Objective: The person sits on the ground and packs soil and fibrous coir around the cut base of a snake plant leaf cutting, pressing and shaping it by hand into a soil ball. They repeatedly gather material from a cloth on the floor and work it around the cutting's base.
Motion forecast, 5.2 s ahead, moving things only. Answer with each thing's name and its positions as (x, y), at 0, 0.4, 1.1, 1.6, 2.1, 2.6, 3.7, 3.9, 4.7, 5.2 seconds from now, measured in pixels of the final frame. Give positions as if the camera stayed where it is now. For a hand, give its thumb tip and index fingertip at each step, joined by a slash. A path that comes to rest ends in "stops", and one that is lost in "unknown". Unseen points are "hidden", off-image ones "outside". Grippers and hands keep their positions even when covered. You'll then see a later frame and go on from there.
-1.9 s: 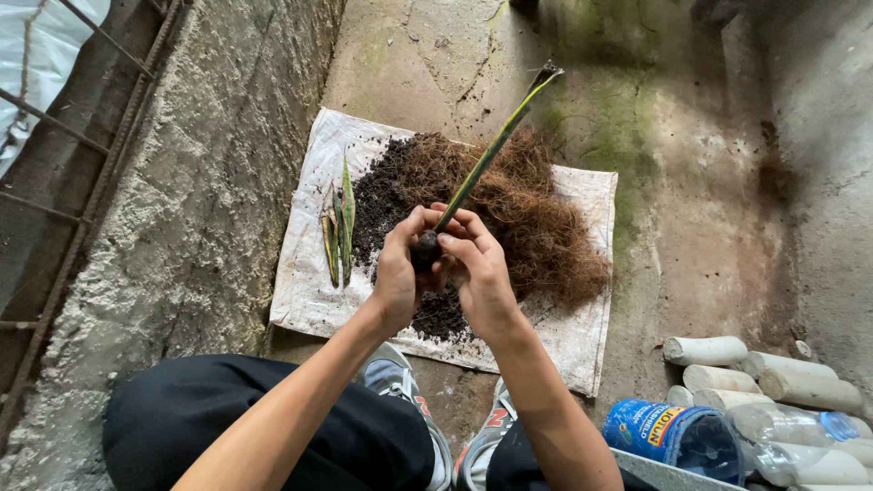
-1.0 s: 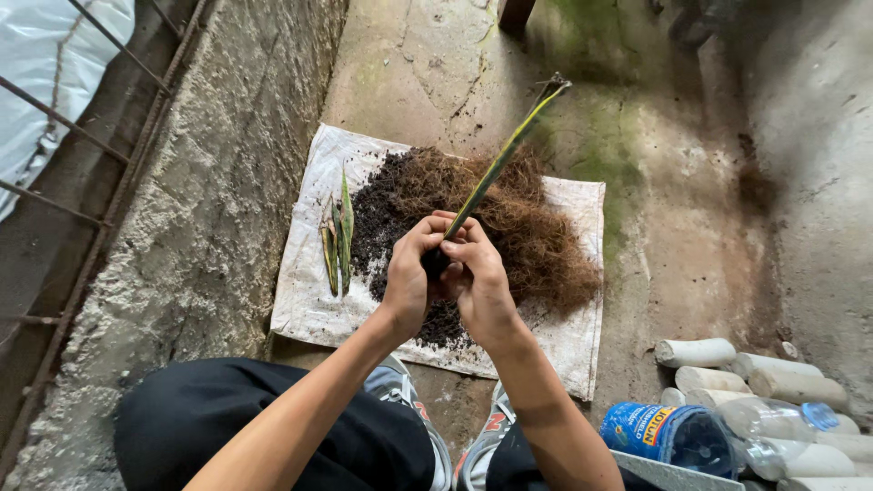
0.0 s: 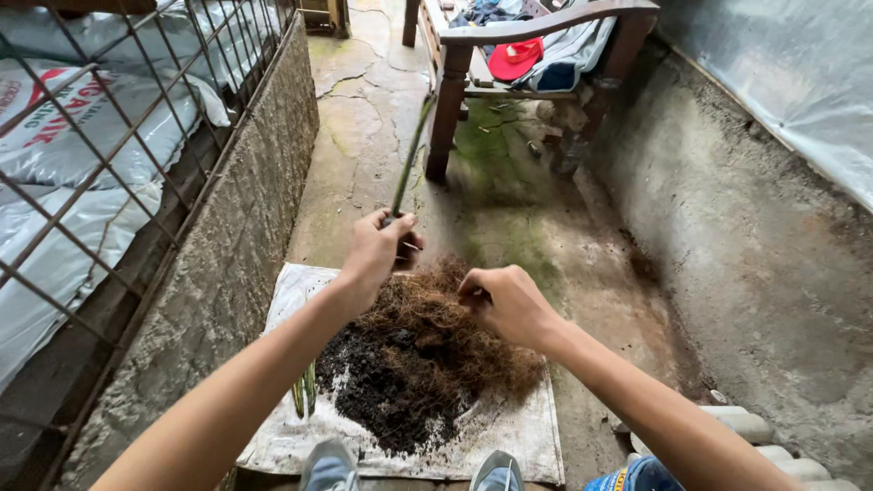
snake plant leaf cutting with soil ball: (408, 166) (419, 226) (406, 312) (405, 328) (398, 330) (384, 333) (408, 308) (411, 309) (449, 307) (440, 310)
left hand: (409, 217)/(414, 227) (422, 254)/(422, 268) (414, 348)/(423, 345) (426, 385)/(425, 360) (424, 385)/(421, 363) (420, 387)/(414, 362) (426, 376)/(418, 347) (416, 377)/(418, 352) (413, 373)/(411, 360) (416, 373)/(416, 361)
right hand: (470, 299)/(464, 295) (451, 334)/(440, 333) (429, 383)/(436, 391) (433, 379)/(439, 380) (436, 374)/(433, 359) (430, 376)/(427, 345) (436, 377)/(436, 362) (437, 377)/(439, 356) (446, 375)/(446, 356) (440, 380)/(440, 361)

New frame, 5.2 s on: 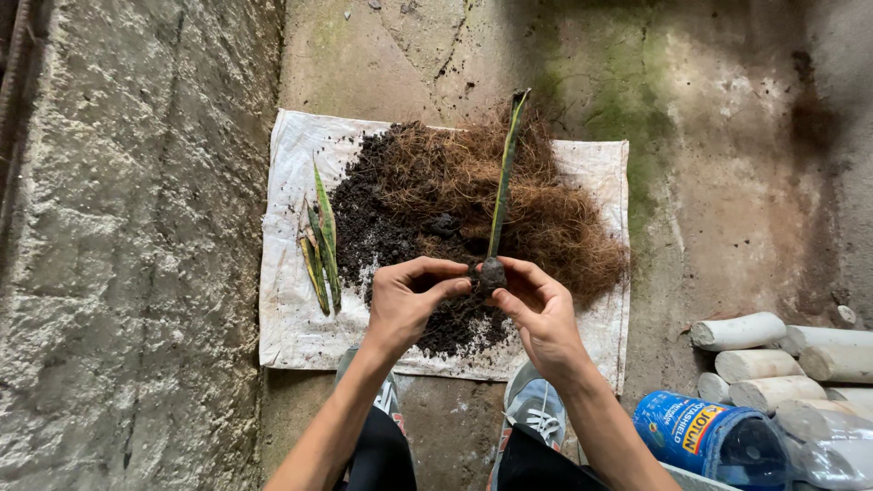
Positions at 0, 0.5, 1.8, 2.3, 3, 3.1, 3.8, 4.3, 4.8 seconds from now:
snake plant leaf cutting with soil ball: (503, 194) (496, 197) (501, 197) (528, 198) (506, 203) (508, 203) (502, 193) (491, 198) (465, 207)
left hand: (465, 284)/(465, 267) (464, 279)/(468, 270) (470, 282)/(465, 258) (481, 299)/(485, 270) (490, 305)/(492, 287) (496, 307)/(496, 289) (489, 305)/(478, 250) (488, 310)/(489, 267) (494, 315)/(480, 274)
right hand: (496, 294)/(497, 261) (496, 298)/(493, 264) (499, 303)/(496, 267) (517, 294)/(510, 262) (524, 305)/(508, 274) (526, 305)/(509, 275) (498, 311)/(501, 271) (488, 315)/(490, 270) (508, 295)/(510, 281)

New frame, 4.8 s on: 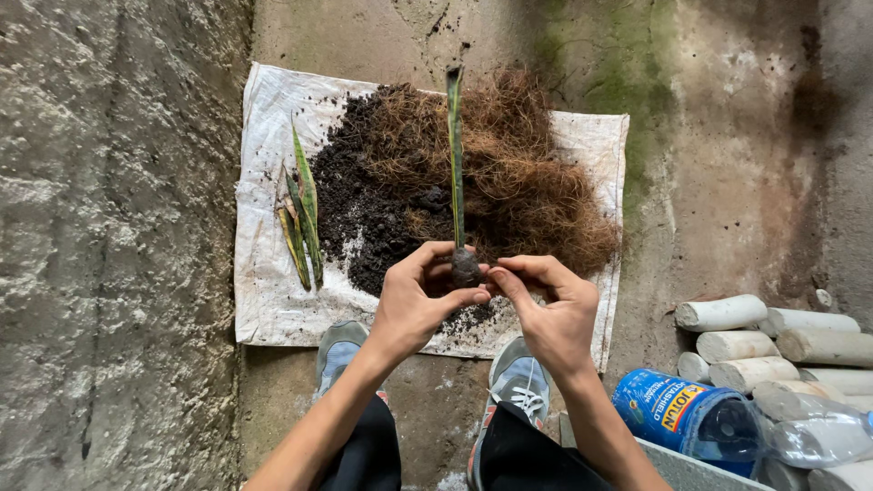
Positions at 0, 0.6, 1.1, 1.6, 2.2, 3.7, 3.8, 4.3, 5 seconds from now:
snake plant leaf cutting with soil ball: (457, 180) (480, 177) (442, 183) (431, 183) (426, 185) (487, 170) (483, 169) (554, 236) (523, 238)
left hand: (484, 296)/(470, 252) (475, 303)/(473, 256) (474, 300)/(466, 259) (471, 296)/(461, 259) (481, 305)/(459, 264) (468, 296)/(475, 242) (469, 298)/(478, 244) (500, 333)/(499, 278) (500, 326)/(482, 270)
right hand: (499, 275)/(501, 260) (485, 291)/(486, 270) (493, 282)/(489, 266) (506, 271)/(504, 259) (506, 274)/(509, 258) (511, 273)/(508, 259) (512, 270)/(510, 254) (508, 274)/(509, 267) (493, 273)/(502, 267)

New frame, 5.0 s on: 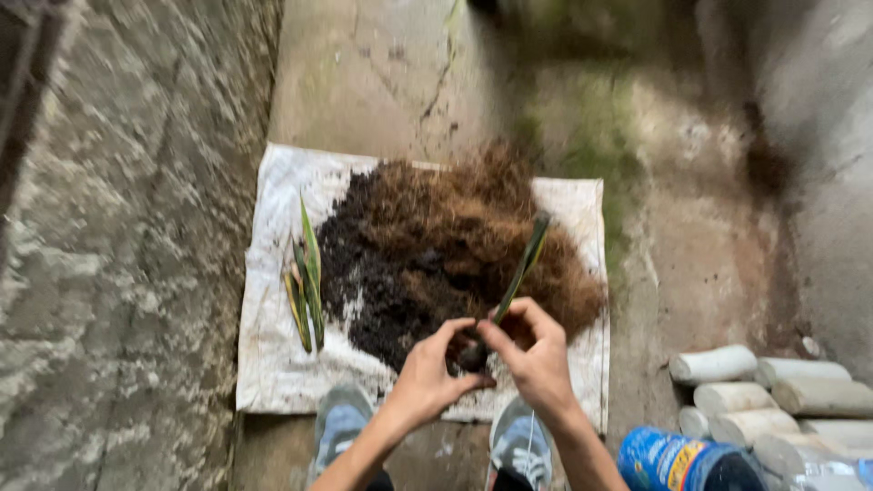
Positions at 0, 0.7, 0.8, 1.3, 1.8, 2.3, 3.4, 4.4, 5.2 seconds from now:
snake plant leaf cutting with soil ball: (510, 293) (523, 291) (530, 292) (519, 281) (505, 278) (491, 280) (490, 292) (500, 292) (499, 295)
left hand: (493, 379)/(474, 325) (478, 331)/(471, 305) (473, 327)/(470, 303) (468, 328)/(470, 305) (473, 335)/(469, 305) (479, 340)/(472, 300) (456, 317)/(448, 328) (454, 327)/(449, 325) (438, 312)/(443, 336)
right hand: (484, 327)/(492, 321) (492, 296)/(506, 300) (501, 290)/(510, 295) (493, 295)/(495, 296) (482, 303)/(483, 295) (472, 314)/(474, 307) (471, 316)/(476, 322) stops

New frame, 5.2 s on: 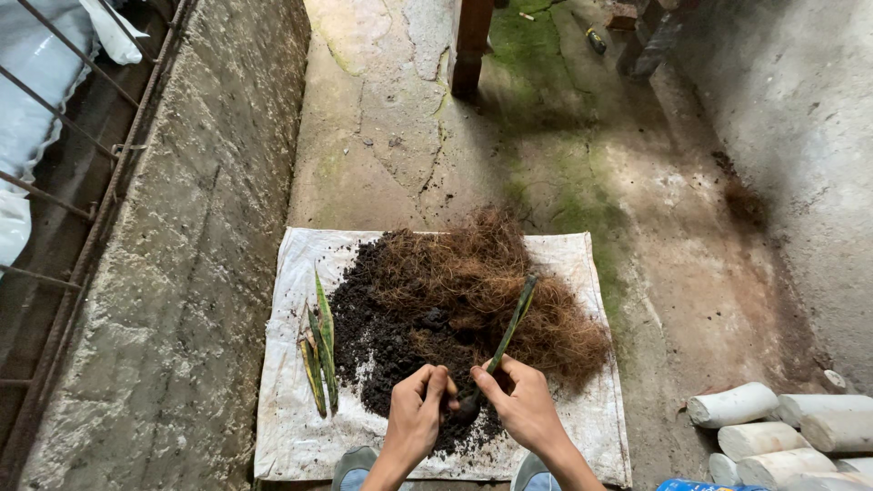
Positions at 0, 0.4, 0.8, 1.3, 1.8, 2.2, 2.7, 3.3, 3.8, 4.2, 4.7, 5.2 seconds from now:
snake plant leaf cutting with soil ball: (501, 351) (495, 355) (468, 351) (403, 339) (457, 360) (466, 366) (468, 363) (486, 366) (429, 374) (374, 397) (365, 406) (371, 406)
left hand: (444, 372)/(452, 396) (467, 395)/(468, 381) (456, 382)/(460, 373) (424, 364)/(438, 362) (459, 401)/(461, 400) (444, 361)/(448, 374) outside (463, 396)/(452, 373) (440, 405)/(451, 415) (393, 415)/(414, 422) (381, 425)/(403, 430) (388, 425)/(408, 431)
right hand: (477, 372)/(481, 379) (473, 377)/(475, 380) (463, 384)/(460, 374) (452, 384)/(449, 372) (456, 379)/(450, 382) (461, 380)/(466, 383) (457, 387)/(468, 394) (476, 375)/(477, 384) (497, 377)/(496, 378) (508, 376)/(510, 369) (520, 373)/(513, 366) (549, 361)/(542, 353)

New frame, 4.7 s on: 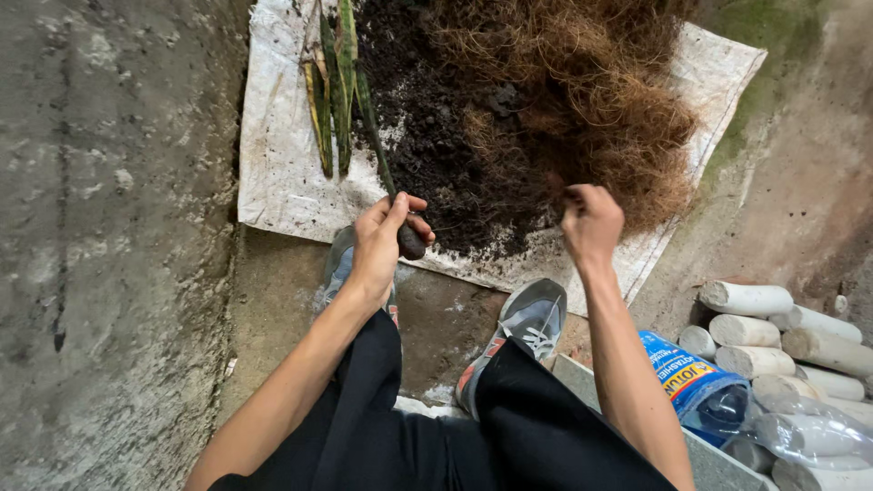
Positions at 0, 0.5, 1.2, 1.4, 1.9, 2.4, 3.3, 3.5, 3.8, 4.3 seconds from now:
snake plant leaf cutting with soil ball: (383, 166) (391, 168) (396, 174) (397, 176) (402, 177) (405, 178) stops
left hand: (400, 195)/(421, 208) (407, 198)/(426, 210) (410, 204)/(427, 217) (410, 207)/(428, 220) (412, 209)/(429, 221) stops
right hand: (569, 189)/(565, 178) (622, 193)/(621, 181) (585, 191)/(589, 178) (570, 219)/(572, 216) (507, 224)/(504, 206) (548, 214)/(553, 203) (500, 235)/(493, 202) (513, 231)/(514, 212) (510, 230)/(504, 209) (525, 230)/(524, 217)

